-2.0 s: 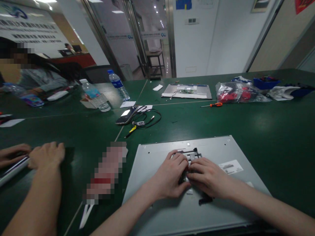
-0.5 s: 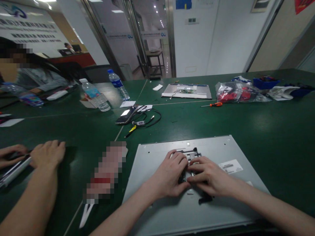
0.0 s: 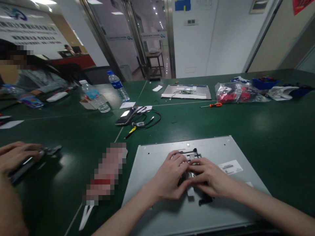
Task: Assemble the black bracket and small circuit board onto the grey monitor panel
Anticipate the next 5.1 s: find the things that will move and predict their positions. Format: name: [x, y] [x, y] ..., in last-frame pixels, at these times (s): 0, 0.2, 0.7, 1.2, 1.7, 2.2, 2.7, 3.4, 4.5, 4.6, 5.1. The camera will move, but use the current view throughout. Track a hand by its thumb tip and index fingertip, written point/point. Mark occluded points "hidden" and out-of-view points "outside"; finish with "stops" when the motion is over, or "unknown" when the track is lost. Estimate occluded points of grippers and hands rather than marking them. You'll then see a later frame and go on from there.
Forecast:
left hand: [191, 183]/[191, 172] [190, 186]/[191, 172] [190, 187]/[190, 174] [191, 186]/[192, 178] [191, 188]/[193, 176] [191, 186]/[195, 177] [186, 188]/[196, 173] [186, 193]/[190, 181] [185, 189]/[192, 188] [185, 189]/[192, 188] [186, 188]/[194, 182]
right hand: [193, 187]/[185, 187] [193, 187]/[187, 189] [193, 188]/[189, 189] [194, 187]/[189, 187] [202, 182]/[193, 180] [202, 193]/[189, 184] [193, 184]/[187, 179] [194, 185]/[186, 184] [189, 171]/[182, 170] [188, 169]/[182, 168] [187, 167]/[183, 165]

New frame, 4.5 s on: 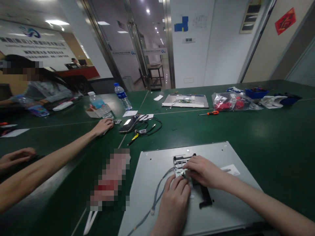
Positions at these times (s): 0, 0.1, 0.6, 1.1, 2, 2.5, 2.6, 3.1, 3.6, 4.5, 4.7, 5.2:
left hand: [186, 189]/[193, 189] [186, 189]/[192, 188] [187, 188]/[194, 183] [187, 188]/[195, 182] [188, 187]/[194, 180] [187, 187]/[195, 180] [187, 187]/[195, 180] [187, 188]/[194, 180] [190, 187]/[194, 182] [190, 190]/[192, 180] [186, 190]/[189, 177] [189, 181]/[191, 175]
right hand: [190, 173]/[183, 172] [188, 171]/[183, 170] [188, 170]/[184, 168] [188, 170]/[185, 168] [189, 173]/[185, 166] [194, 167]/[189, 164] [196, 166]/[191, 166] [192, 175]/[188, 174] [191, 179]/[186, 174] [191, 182]/[186, 174] [192, 186]/[186, 173] [191, 185]/[187, 170]

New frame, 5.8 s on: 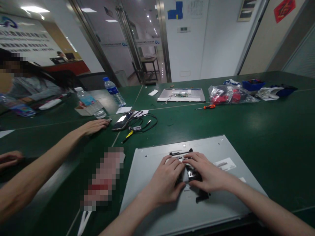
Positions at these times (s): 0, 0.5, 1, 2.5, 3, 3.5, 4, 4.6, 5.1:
right hand: [193, 184]/[182, 164] [190, 183]/[182, 163] [190, 182]/[181, 166] [192, 196]/[190, 191] [192, 193]/[186, 189] [189, 187]/[184, 184] [188, 190]/[184, 182] [187, 191]/[181, 176] [188, 185]/[185, 177]

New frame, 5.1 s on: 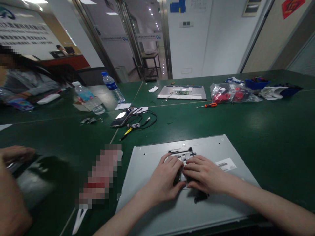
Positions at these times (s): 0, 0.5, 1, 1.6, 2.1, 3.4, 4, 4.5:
left hand: [184, 184]/[185, 173] [186, 184]/[185, 173] [188, 184]/[186, 172] [186, 186]/[185, 171] [185, 187]/[186, 170] [182, 174]/[178, 175] [184, 181]/[183, 175] [184, 183]/[184, 176]
right hand: [186, 186]/[183, 177] [188, 184]/[184, 181] [188, 184]/[186, 184] [193, 169]/[187, 167] [194, 168]/[189, 166] [194, 168]/[187, 163] [192, 172]/[186, 167] [192, 171]/[185, 167]

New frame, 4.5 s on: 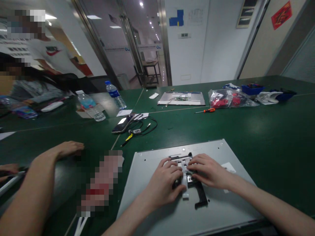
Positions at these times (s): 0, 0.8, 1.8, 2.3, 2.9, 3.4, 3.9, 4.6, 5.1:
left hand: [185, 188]/[185, 180] [184, 187]/[188, 177] [185, 187]/[189, 177] [185, 188]/[190, 177] [184, 188]/[186, 175] [186, 188]/[189, 174] [186, 188]/[189, 171] [188, 194]/[189, 172] [190, 194]/[189, 171]
right hand: [193, 176]/[186, 171] [192, 178]/[186, 174] [192, 179]/[186, 175] [192, 179]/[186, 176] [190, 190]/[184, 187] [190, 192]/[184, 189] [191, 195]/[184, 192] [191, 199]/[186, 195] [193, 206]/[186, 197]

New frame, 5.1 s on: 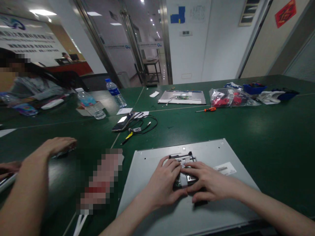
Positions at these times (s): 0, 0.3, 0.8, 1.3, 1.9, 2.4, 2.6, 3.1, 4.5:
grey monitor panel: [188, 187] [188, 187] [188, 187] [188, 187] [188, 187] [188, 187] [188, 188] [189, 187] [194, 184]
black bracket: [188, 171] [188, 171] [188, 171] [188, 171] [188, 171] [188, 171] [188, 171] [190, 172] [197, 168]
small circuit board with cables: [183, 179] [183, 179] [183, 179] [182, 179] [182, 178] [183, 178] [183, 178] [186, 177] [193, 175]
left hand: [190, 194]/[189, 170] [190, 194]/[189, 169] [187, 192]/[188, 169] [187, 195]/[187, 168] [185, 194]/[186, 167] [180, 187]/[182, 163] [170, 192]/[169, 170] [160, 215]/[150, 188] [188, 194]/[187, 159]
right hand: [193, 206]/[186, 197] [193, 205]/[185, 197] [192, 200]/[185, 196] [192, 192]/[184, 186] [202, 179]/[194, 174] [226, 183]/[215, 173] [226, 187]/[217, 173] [228, 188]/[220, 173] [204, 182]/[194, 159]

